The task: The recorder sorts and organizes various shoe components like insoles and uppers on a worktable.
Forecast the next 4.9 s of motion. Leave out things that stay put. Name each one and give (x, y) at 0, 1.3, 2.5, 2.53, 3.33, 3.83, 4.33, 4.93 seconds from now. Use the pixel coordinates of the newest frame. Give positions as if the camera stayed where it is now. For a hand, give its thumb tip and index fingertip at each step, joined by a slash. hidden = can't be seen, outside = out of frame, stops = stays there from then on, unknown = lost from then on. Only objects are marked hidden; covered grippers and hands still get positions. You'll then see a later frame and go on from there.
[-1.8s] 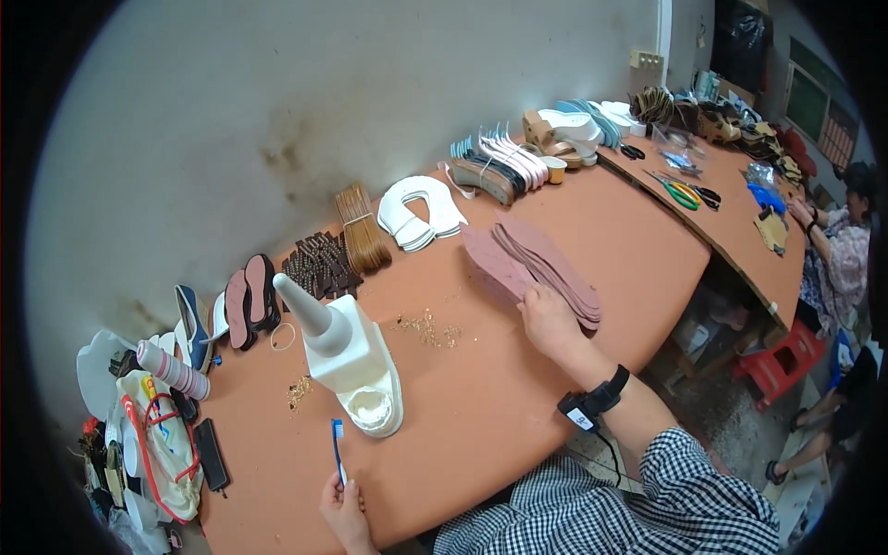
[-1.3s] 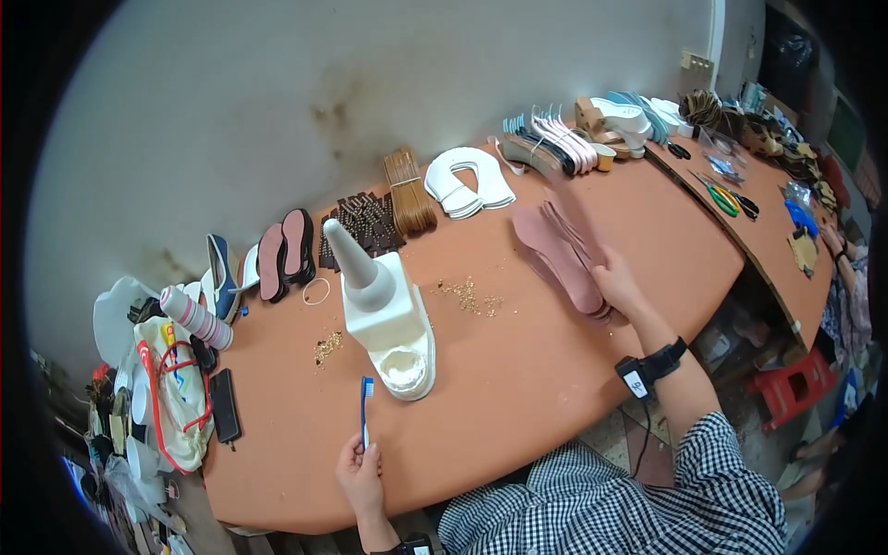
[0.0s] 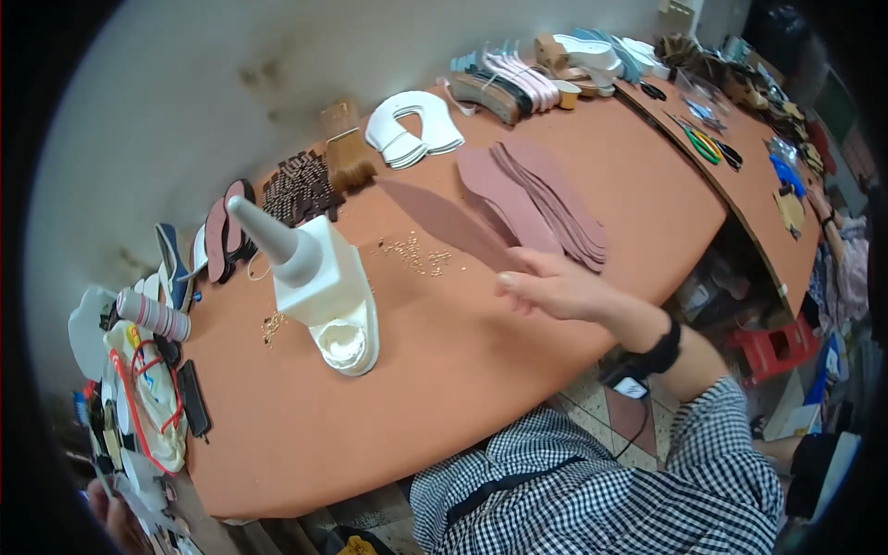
pink pointed insole: (459, 230) (484, 191) (537, 195) stops
blue and white toothbrush: (105, 483) (328, 363) (326, 371) (325, 371) (324, 368) (322, 377) stops
clear plastic bin of straps: hidden hidden (752, 155) (752, 155) (752, 155) (647, 156) (641, 156) (648, 159)
left hand: (125, 499)/(119, 479) (314, 386)/(305, 373) (275, 408)/(267, 397) (279, 410)/(271, 398) (282, 408)/(275, 401) (287, 417)/(282, 412) (344, 414)/(328, 381) (378, 286)/(360, 255)
right hand: (501, 279)/(495, 283) (495, 247)/(509, 222) (550, 215)/(547, 210) (558, 210)/(550, 210) (552, 235)/(546, 231) (687, 206)/(686, 208) (688, 194)/(679, 206) (687, 207)/(671, 208)

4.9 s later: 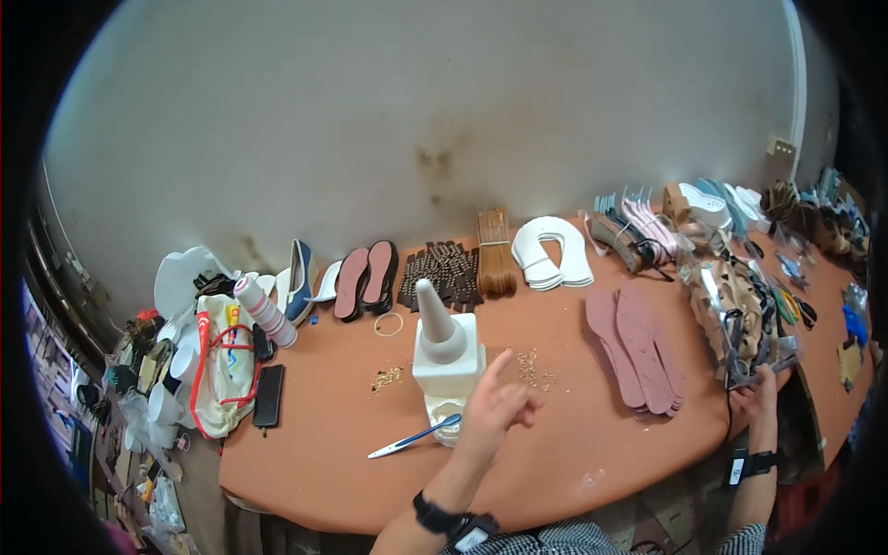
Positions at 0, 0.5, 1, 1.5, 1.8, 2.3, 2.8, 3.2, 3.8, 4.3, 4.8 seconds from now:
clear plastic bin of straps: (738, 319) (740, 327) (754, 322) (733, 274) (399, 398) (211, 510) (236, 486) (236, 449) (227, 434) (248, 499) (312, 447)
left hand: (514, 384)/(500, 355) (582, 473)/(579, 431) (582, 478)/(588, 449) (641, 541)/(613, 443) outside/(392, 494) outside/(237, 527) (239, 536)/(243, 517) (238, 496)/(240, 485) (228, 481)/(230, 481) outside/(240, 554) (257, 486)/(256, 473)
right hand: (761, 365)/(748, 365) (751, 376)/(745, 373) (768, 397)/(761, 389) (769, 448)/(766, 413) (632, 553)/(617, 482) outside/(378, 522) (509, 492)/(497, 477) (549, 469)/(538, 459) (573, 460)/(564, 451) (579, 457)/(571, 448) (566, 466)/(562, 454)

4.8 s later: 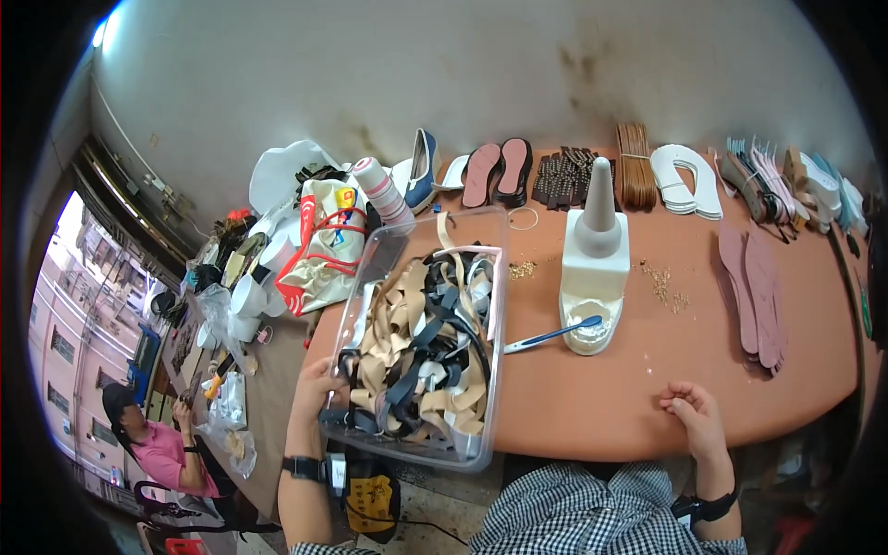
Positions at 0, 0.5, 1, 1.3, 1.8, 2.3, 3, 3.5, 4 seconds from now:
pink pointed insole: (763, 296) (763, 296) (763, 296) (763, 296) (763, 296) (761, 291) (767, 327) (718, 339) (713, 342)
clear plastic bin of straps: (420, 340) (397, 317) (397, 309) stops
left hand: (343, 381)/(346, 366) (333, 340)/(333, 327) (303, 326)/(297, 312) (532, 431)/(537, 406) (723, 546)/(737, 504) (561, 502)/(587, 455) (501, 365)/(492, 335) (505, 358)/(482, 326) (515, 353)/(501, 330)
right hand: (673, 402)/(671, 388) (675, 396)/(672, 384) (690, 395)/(685, 382) (683, 410)/(681, 393) (768, 392)/(768, 374) (739, 325)/(765, 303) (746, 347)/(743, 331) (703, 351)/(698, 341) (700, 363)/(697, 349)

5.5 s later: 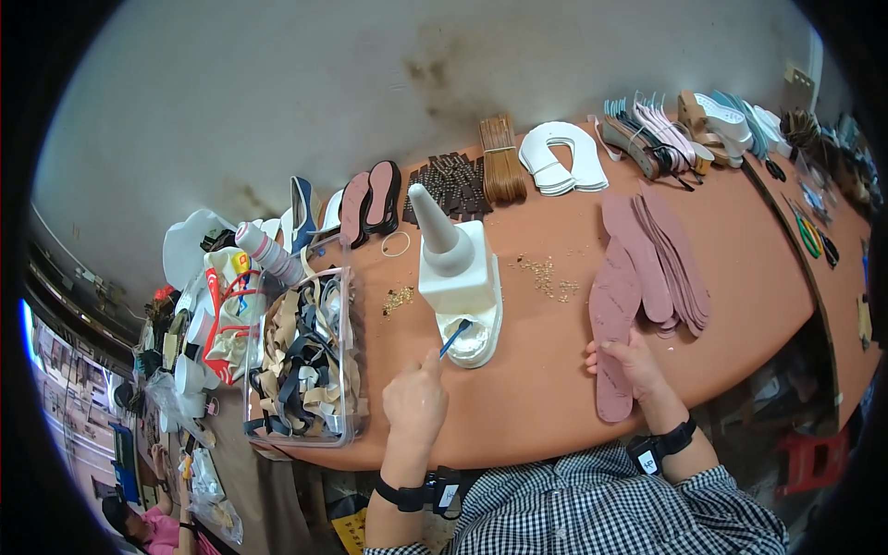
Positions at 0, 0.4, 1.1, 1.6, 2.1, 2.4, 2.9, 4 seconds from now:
pink pointed insole: (613, 329) (613, 329) (613, 330) (614, 330) (617, 331) (578, 345) (543, 363) (534, 344)
blue and white toothbrush: (447, 348) (445, 349) (445, 349) (444, 349) (445, 359) (434, 358) (477, 331) (482, 334)
left hand: (432, 373)/(434, 360) (428, 379)/(428, 363) (434, 374)/(434, 359) (434, 371)/(431, 363) (432, 390)/(436, 376) (431, 395)/(431, 378) (468, 369)/(467, 348) (476, 368)/(471, 349)

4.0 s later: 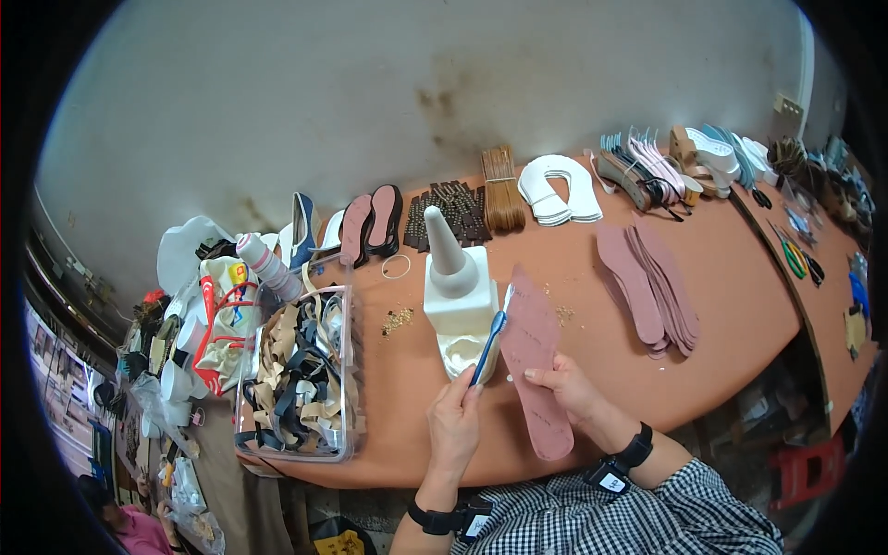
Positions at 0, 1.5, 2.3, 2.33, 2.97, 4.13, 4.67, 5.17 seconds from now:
pink pointed insole: (534, 364) (554, 326) (572, 312) (575, 311) (595, 313) (565, 324) (566, 320) (557, 316)
blue and white toothbrush: (486, 352) (511, 405) (510, 418) (510, 419) (450, 374) hidden (450, 379) (459, 371)
left hand: (475, 387)/(471, 369) (495, 439)/(493, 421) (493, 451)/(490, 434) (492, 452)/(489, 434) (435, 395)/(432, 390) unknown
right hand: (528, 371)/(517, 361) (549, 313)/(542, 307) (565, 301)/(560, 293) (569, 299)/(566, 290) (596, 312)/(597, 299) (584, 313)/(574, 313) (579, 321)/(579, 313) (567, 321)/(568, 312)

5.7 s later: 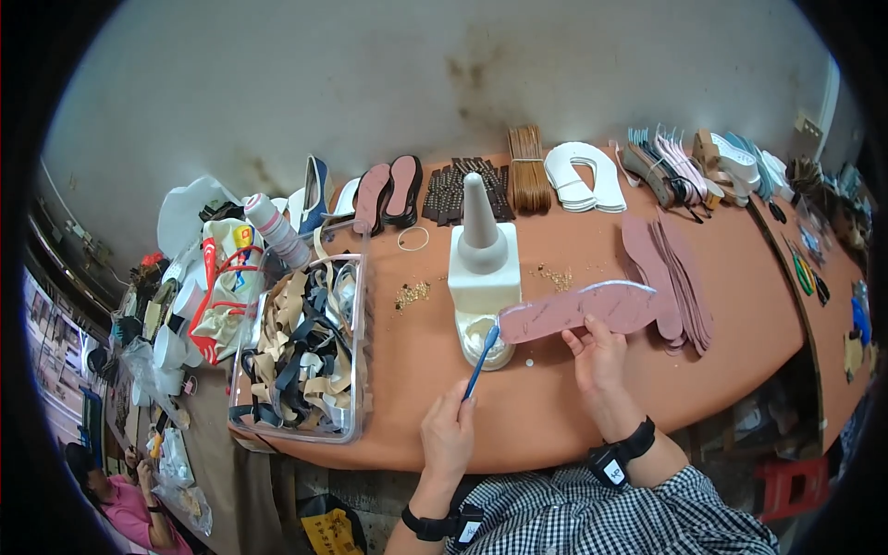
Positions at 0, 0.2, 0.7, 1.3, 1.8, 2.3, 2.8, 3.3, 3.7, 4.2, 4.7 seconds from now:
pink pointed insole: (583, 308) (587, 310) (584, 320) (578, 359) (578, 371) (577, 365) (567, 365) (563, 358) (557, 356) (570, 340) (581, 323)
blue and white toothbrush: (480, 364) (479, 366) (504, 349) (501, 340) (539, 323) (516, 303) (513, 309) (521, 340) (519, 371) (512, 386) (461, 359)
left hand: (469, 401)/(466, 383) (468, 399)/(464, 383) (518, 383)/(509, 363) (530, 372)/(531, 350) (545, 361)/(547, 346) (499, 336)/(499, 317) (497, 343)/(495, 323) (506, 371)/(505, 351) (500, 400)/(500, 381) (491, 415)/(493, 396) (442, 388)/(442, 369)
right hand: (589, 315)/(592, 307) (590, 317)/(592, 311) (582, 330)/(580, 321) (587, 377)/(578, 364) (577, 372)/(565, 363) (578, 361)/(568, 354) (571, 359)/(558, 350) (563, 346)/(554, 337) (556, 340)/(547, 334) (570, 322)/(564, 315) (589, 305)/(589, 301)

